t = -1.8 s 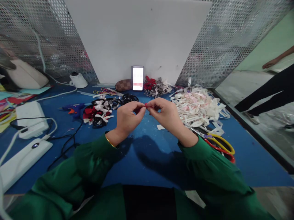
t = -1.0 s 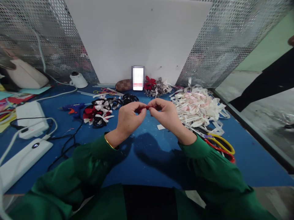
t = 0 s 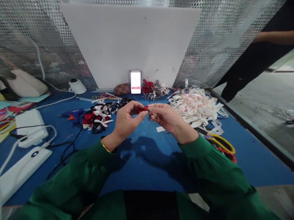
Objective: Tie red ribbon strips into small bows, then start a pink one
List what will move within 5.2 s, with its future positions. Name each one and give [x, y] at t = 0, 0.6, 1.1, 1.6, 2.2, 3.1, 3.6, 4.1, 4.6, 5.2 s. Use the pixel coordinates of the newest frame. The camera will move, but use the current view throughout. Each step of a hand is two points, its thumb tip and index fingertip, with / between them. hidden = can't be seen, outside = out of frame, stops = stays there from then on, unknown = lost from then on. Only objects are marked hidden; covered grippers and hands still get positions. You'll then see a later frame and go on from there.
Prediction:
red ribbon bow: [144, 109] [144, 113] [139, 112] [140, 114] [138, 111] [136, 115] [138, 111] [141, 108] [140, 106] [139, 109]
left hand: [147, 112]/[144, 110] [145, 108]/[142, 113] [137, 102]/[135, 108] [142, 103]/[138, 109] [141, 105]/[143, 105] [142, 108]/[140, 109] [142, 105]/[144, 108] [142, 105]/[139, 102] [143, 106]/[142, 108] [144, 108]/[138, 114]
right hand: [147, 109]/[147, 109] [146, 109]/[148, 112] [147, 108]/[149, 113] [142, 110]/[145, 114] [142, 111]/[142, 113] [139, 121]/[140, 128] [140, 114]/[143, 121] [143, 110]/[146, 117] [143, 114]/[145, 117] [142, 116]/[145, 124]

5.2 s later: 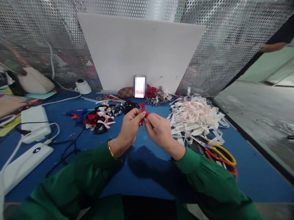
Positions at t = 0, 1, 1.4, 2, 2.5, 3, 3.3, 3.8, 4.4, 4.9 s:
left hand: [149, 112]/[142, 118] [142, 110]/[143, 112] [147, 115]/[146, 119] [150, 113]/[145, 119] [148, 115]/[144, 121] [151, 115]/[145, 120] [147, 118]/[143, 121] [147, 110]/[142, 117] stops
right hand: [146, 120]/[148, 128] [150, 115]/[147, 119] [151, 113]/[148, 115] [151, 116]/[148, 120] [144, 117]/[145, 121] [147, 118]/[150, 126] [147, 123]/[146, 127] [147, 118]/[147, 125] [146, 116]/[149, 124] [145, 119]/[147, 125]

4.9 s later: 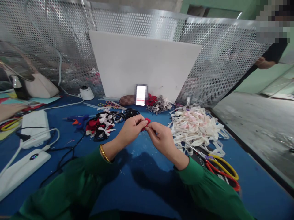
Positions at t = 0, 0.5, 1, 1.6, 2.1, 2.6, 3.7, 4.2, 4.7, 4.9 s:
red ribbon bow: [147, 122] [148, 121] [148, 122] [151, 124] [153, 123] [154, 124] [150, 120] [151, 126] [150, 126] [149, 123]
left hand: [150, 121]/[145, 127] [150, 121]/[147, 125] [152, 124]/[145, 129] [147, 120]/[148, 117] [145, 119]/[147, 114] [152, 122]/[150, 121] [151, 122]/[147, 126] [152, 124]/[152, 127] [150, 123]/[149, 128] [147, 121]/[147, 124]
right hand: [147, 128]/[148, 134] [149, 125]/[151, 133] [149, 130]/[148, 134] [149, 122]/[152, 129] [151, 121]/[155, 130] [152, 121]/[155, 130] [148, 129]/[150, 135] [153, 120]/[156, 127] [153, 123]/[156, 129] [154, 120]/[155, 126]

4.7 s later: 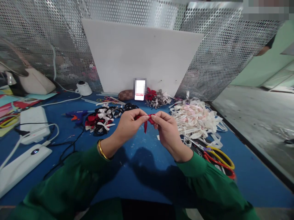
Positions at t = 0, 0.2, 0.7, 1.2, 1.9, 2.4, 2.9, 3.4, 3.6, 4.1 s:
red ribbon bow: [149, 120] [147, 117] [148, 116] [144, 120] [143, 118] [144, 125] [147, 120] [147, 118] [147, 118] [149, 116]
left hand: [148, 117]/[148, 121] [146, 114]/[146, 118] [149, 115]/[148, 117] [146, 112]/[145, 115] [143, 109]/[142, 113] [146, 114]/[147, 117] [153, 119]/[149, 121] [152, 118]/[149, 122] [150, 119]/[147, 122] [151, 116]/[148, 115]
right hand: [152, 116]/[155, 122] [152, 113]/[153, 119] [153, 113]/[153, 114] [150, 117]/[150, 119] [150, 116]/[150, 120] [146, 118]/[148, 122] [152, 115]/[153, 118] [152, 114]/[152, 117] [152, 115]/[153, 118] [154, 111]/[155, 112]

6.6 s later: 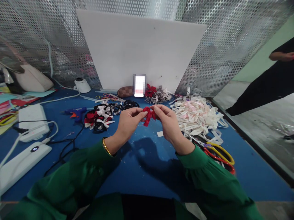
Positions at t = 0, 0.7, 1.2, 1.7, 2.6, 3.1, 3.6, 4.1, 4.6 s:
red ribbon bow: [149, 114] [149, 115] [149, 119] [147, 120] [147, 114] [144, 115] [147, 117] [144, 112] [144, 115]
left hand: [149, 112]/[148, 113] [148, 110]/[146, 111] [145, 112]/[146, 114] [143, 112]/[144, 116] [146, 108]/[145, 111] [150, 113]/[148, 115] [151, 116]/[148, 121] [148, 111]/[144, 115] [149, 112]/[146, 114]
right hand: [154, 107]/[152, 109] [148, 112]/[149, 113] [144, 117]/[148, 122] [143, 119]/[148, 123] [152, 110]/[152, 114] [151, 112]/[150, 115] [151, 112]/[153, 117] [155, 105]/[153, 113] [148, 113]/[151, 117]

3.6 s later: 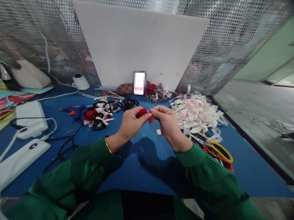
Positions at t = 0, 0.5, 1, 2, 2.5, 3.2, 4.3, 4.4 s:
left hand: [151, 114]/[147, 118] [148, 108]/[144, 112] [149, 109]/[146, 112] [147, 109]/[144, 110] [154, 114]/[149, 118] [154, 116]/[148, 119] [154, 119]/[152, 121] [153, 116]/[150, 119]
right hand: [150, 110]/[153, 115] [155, 102]/[153, 110] [147, 110]/[150, 115] [146, 113]/[149, 117] [152, 109]/[152, 114] [149, 109]/[149, 113] [148, 109]/[153, 114] [151, 105]/[152, 111]

